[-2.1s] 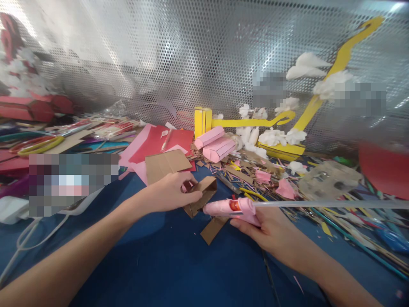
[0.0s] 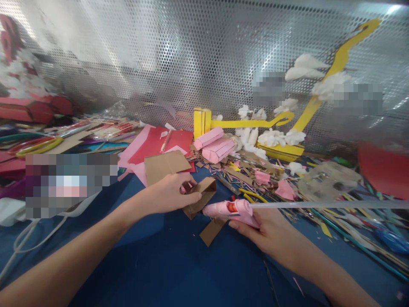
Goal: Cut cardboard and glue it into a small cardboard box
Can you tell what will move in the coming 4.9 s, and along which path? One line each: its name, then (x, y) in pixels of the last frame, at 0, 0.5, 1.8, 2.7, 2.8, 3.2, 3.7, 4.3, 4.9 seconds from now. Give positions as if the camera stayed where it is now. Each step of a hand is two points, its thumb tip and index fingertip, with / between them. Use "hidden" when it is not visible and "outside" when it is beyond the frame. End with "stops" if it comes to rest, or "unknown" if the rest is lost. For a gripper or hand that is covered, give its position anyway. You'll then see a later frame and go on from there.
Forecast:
pink hot glue gun: (234, 211) (238, 206) (247, 192) (242, 198) (241, 200) (248, 192) (238, 202) stops
right hand: (231, 218)/(238, 226) (233, 212)/(244, 222) (243, 198)/(244, 205) (238, 204)/(252, 217) (237, 204)/(253, 219) (244, 199)/(249, 209) (236, 208)/(245, 219) (235, 208)/(249, 223) (237, 206)/(251, 223)

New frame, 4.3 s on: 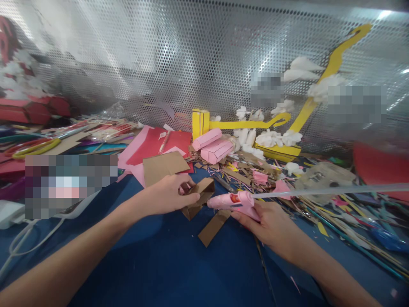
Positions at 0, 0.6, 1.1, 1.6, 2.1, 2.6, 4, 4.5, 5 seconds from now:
pink hot glue gun: (236, 202) (238, 201) (240, 196) (243, 193) (240, 197) (236, 201) (234, 204) (376, 227) (375, 242)
right hand: (233, 208)/(247, 223) (234, 206)/(249, 223) (238, 202)/(256, 219) (239, 199)/(249, 210) (237, 202)/(250, 216) (234, 206)/(248, 220) (233, 211)/(244, 225) (364, 236)/(369, 252) (365, 253)/(374, 267)

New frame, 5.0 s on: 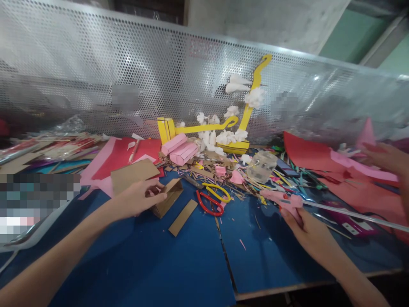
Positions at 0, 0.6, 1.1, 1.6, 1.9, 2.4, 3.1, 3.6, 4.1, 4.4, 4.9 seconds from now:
small brown cardboard box: (167, 197) (167, 196) (160, 174) (169, 180) (173, 184) (173, 187) (176, 189) (183, 195) (183, 193) (185, 193) (184, 190)
narrow brown cardboard strip: (183, 217) (183, 217) (172, 218) (197, 176) (193, 180) (187, 186) (187, 187) (192, 196) (192, 196) (193, 197) (193, 190)
left hand: (169, 195)/(165, 193) (166, 193)/(164, 191) (156, 175)/(159, 176) (171, 185)/(173, 174) (177, 190)/(177, 177) (179, 193)/(179, 179) (179, 198)/(180, 180) (184, 209)/(184, 190) (183, 210)/(184, 190) (182, 212)/(185, 192) (166, 174)/(180, 183)
right hand: (282, 210)/(289, 218) (217, 235)/(206, 234) (180, 211)/(179, 212) (198, 175)/(198, 169) (192, 179)/(198, 186) (186, 186)/(193, 193) (186, 189)/(194, 195) (190, 181)/(191, 183) (190, 182)/(191, 182) (192, 180)/(193, 179) (195, 189)/(189, 189)

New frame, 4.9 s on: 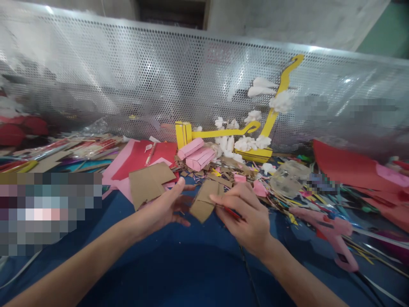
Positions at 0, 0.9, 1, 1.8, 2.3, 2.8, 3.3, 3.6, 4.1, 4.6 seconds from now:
small brown cardboard box: (206, 200) (194, 199) (194, 199) (195, 206) (195, 205) (194, 204) (195, 205) (195, 206) (201, 206) (200, 204)
narrow brown cardboard strip: (215, 201) (203, 198) (203, 199) (205, 206) (206, 206) (206, 206) (206, 205) (205, 205) (212, 212) (210, 209)
left hand: (186, 180)/(198, 190) (198, 194)/(196, 182) (198, 192)/(196, 182) (199, 198)/(199, 187) (200, 198)/(199, 188) (200, 198)/(198, 186) (200, 196)/(197, 186) (199, 198)/(197, 186) (206, 209)/(200, 192) (204, 206)/(198, 192)
right hand: (218, 200)/(212, 200) (203, 202)/(202, 208) (203, 203)/(202, 210) (203, 203)/(207, 212) (204, 201)/(209, 213) (205, 202)/(208, 212) (204, 201)/(204, 211) (204, 201)/(204, 210) (209, 198)/(209, 198) (207, 198)/(207, 201)

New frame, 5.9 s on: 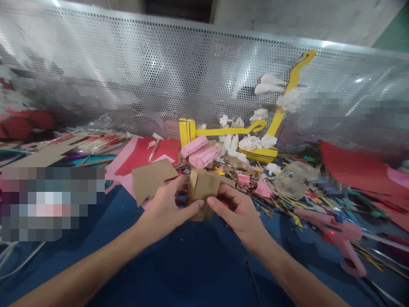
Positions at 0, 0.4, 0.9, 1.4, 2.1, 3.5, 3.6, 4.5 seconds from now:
small brown cardboard box: (203, 194) (203, 195) (201, 192) (198, 189) (198, 187) (189, 179) (188, 178) (195, 184)
narrow brown cardboard strip: (213, 196) (214, 195) (212, 194) (209, 190) (208, 187) (200, 177) (199, 176) (206, 185)
left hand: (203, 202)/(200, 184) (204, 201)/(201, 184) (202, 199)/(197, 180) (200, 194)/(195, 178) (200, 192)/(195, 176) (191, 179)/(186, 166) (190, 178)/(185, 165) (200, 189)/(192, 172)
right hand: (207, 199)/(205, 198) (205, 203)/(199, 200) (203, 206)/(196, 206) (203, 206)/(199, 206) (201, 209)/(200, 214) (213, 191)/(216, 202) (216, 189)/(215, 204) (200, 205)/(206, 210)

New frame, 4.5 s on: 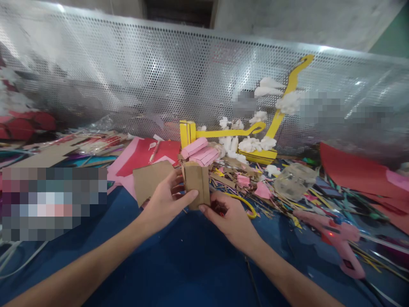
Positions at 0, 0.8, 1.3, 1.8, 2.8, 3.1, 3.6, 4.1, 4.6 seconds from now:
small brown cardboard box: (196, 185) (192, 185) (188, 186) (191, 193) (188, 199) (186, 200) (173, 188) (184, 198) (184, 203)
narrow brown cardboard strip: (206, 186) (201, 184) (196, 188) hidden hidden hidden hidden hidden hidden
left hand: (200, 190)/(193, 173) (195, 189)/(189, 172) (186, 183)/(185, 166) (196, 199)/(208, 189) (192, 189)/(195, 193) (190, 200)/(198, 200) (196, 204)/(190, 213) (187, 156)/(180, 170) (206, 158)/(206, 160)
right hand: (200, 205)/(206, 211) (203, 201)/(206, 210) (204, 201)/(206, 208) (202, 204)/(198, 205) (200, 209)/(193, 208) (201, 207)/(196, 208) (201, 207)/(196, 209) (200, 207)/(195, 209) (204, 206)/(200, 207)

